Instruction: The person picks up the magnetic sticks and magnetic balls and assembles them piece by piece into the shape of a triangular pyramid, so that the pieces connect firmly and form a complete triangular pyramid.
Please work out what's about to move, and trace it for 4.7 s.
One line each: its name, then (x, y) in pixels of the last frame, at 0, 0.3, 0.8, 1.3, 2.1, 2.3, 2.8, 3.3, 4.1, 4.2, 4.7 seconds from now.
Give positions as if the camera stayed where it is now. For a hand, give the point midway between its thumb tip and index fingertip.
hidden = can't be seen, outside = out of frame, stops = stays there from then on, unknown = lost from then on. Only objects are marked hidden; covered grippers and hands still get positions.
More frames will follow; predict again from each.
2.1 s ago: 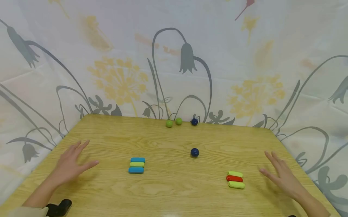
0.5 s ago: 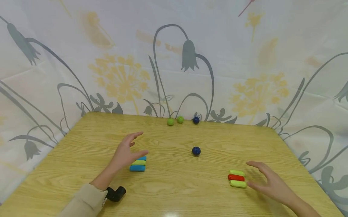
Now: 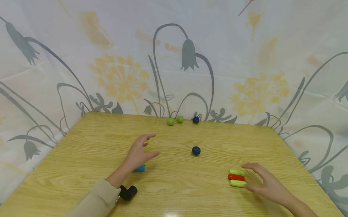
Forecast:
dark blue magnetic ball: (196, 151) (196, 151) (196, 151) (196, 151) (196, 150) (196, 150) (192, 152) (187, 155) stops
yellow-green magnetic stick: (238, 183) (238, 183) (238, 183) (238, 183) (238, 186) (237, 186) (232, 187) (219, 173) (200, 161) (199, 161) (196, 162)
left hand: (160, 143) (167, 144) (179, 145) (190, 146) (199, 150) (198, 150) (194, 150) (190, 153) stops
right hand: (242, 175) (239, 178) (236, 181) (235, 183) (235, 186) (235, 187) (230, 186) (217, 173) (199, 160) (198, 160) (196, 162)

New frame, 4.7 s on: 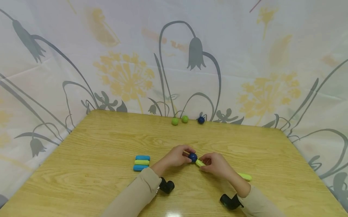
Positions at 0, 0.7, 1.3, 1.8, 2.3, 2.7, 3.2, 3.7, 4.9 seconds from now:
dark blue magnetic ball: (193, 157) (193, 157) (193, 157) (193, 157) (193, 157) (193, 157) (193, 157) (193, 157) (186, 161)
light blue magnetic stick: (142, 157) (142, 157) hidden hidden (145, 158) (147, 153) (166, 153) (179, 161) (183, 175)
left hand: (194, 156) (181, 151) (166, 152) (154, 153) (147, 155) (150, 150) (168, 150) (182, 158) (189, 161)
right hand: (200, 164) (200, 163) (199, 163) (200, 164) (200, 164) (200, 164) (200, 163) (200, 162) (202, 155)

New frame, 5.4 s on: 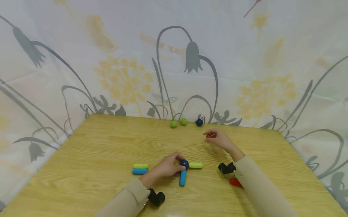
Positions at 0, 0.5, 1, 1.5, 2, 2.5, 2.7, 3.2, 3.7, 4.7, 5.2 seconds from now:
dark blue magnetic ball: (200, 122) (200, 122) (198, 123) (196, 137) (201, 149) (206, 160) (205, 164) (205, 168) stops
red magnetic stick: (236, 183) (236, 183) (236, 183) (236, 183) (236, 183) (236, 183) (236, 183) (236, 183) (236, 183) (238, 184) (241, 187)
right hand: (206, 136) (203, 127) (203, 125) (197, 136) (201, 150) (206, 161) (205, 164) (206, 169) (217, 169) (237, 180) (241, 188)

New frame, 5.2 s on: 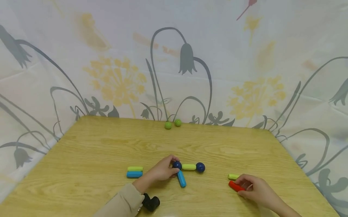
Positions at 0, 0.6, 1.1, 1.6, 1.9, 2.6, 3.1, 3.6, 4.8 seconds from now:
dark blue magnetic ball: (177, 166) (177, 166) (177, 166) (177, 167) (177, 171) (174, 175) (174, 176) (175, 179) (175, 182)
yellow-green magnetic stick: (189, 167) (189, 167) (189, 167) (189, 166) (188, 167) (184, 168) (184, 168) (182, 170) (180, 171)
light blue magnetic stick: (182, 179) (182, 179) (182, 179) (183, 179) (187, 182) (186, 183) (185, 184) stops
dark blue magnetic ball: (200, 168) (200, 168) (200, 168) (199, 165) (198, 163) (193, 162) (191, 162) (187, 161) (185, 162)
red magnetic stick: (237, 187) (220, 181) (211, 177) (205, 175) (203, 175) (199, 173) (198, 173) (196, 170) (194, 169)
green magnetic ball: (178, 122) (178, 122) (178, 122) (178, 122) (178, 122) (178, 122) (178, 122) (178, 122) (182, 134)
left hand: (181, 165) (181, 165) (181, 165) (181, 166) (181, 171) (180, 174) (179, 177) (179, 180) (178, 182)
right hand: (236, 187) (220, 181) (210, 178) (205, 174) (203, 172) (203, 157) (197, 144) (187, 134) (182, 134)

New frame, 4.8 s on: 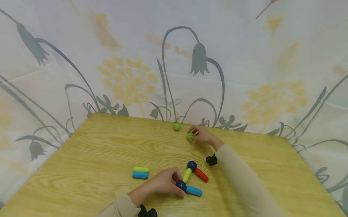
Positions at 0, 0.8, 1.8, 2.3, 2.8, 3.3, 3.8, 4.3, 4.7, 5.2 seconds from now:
light blue magnetic stick: (194, 191) (194, 190) (194, 186) (194, 187) (194, 188) (194, 186) stops
green magnetic ball: (190, 137) (206, 177) (210, 185) stops
left hand: (184, 186) (185, 186) (186, 181) stops
right hand: (190, 136) (205, 176) (209, 185) (206, 186) (208, 185) (206, 183) (206, 183) (206, 183) (207, 184) (225, 178)

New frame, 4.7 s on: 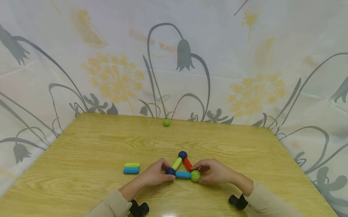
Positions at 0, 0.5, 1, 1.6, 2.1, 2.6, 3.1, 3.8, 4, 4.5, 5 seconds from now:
yellow-green magnetic stick: hidden hidden (232, 174) (228, 173) (215, 169) (207, 165) (200, 163) (191, 155) (187, 151) (183, 151) (183, 151)
left hand: (175, 172) (175, 173) (174, 173) (173, 175) (174, 176) (174, 177) (174, 177) (174, 176) (174, 175) (173, 174) (158, 167)
right hand: (196, 175) (212, 169) (227, 172) (225, 172) (214, 169) (206, 166) (201, 164) (192, 156) (188, 152) (185, 153) (186, 154)

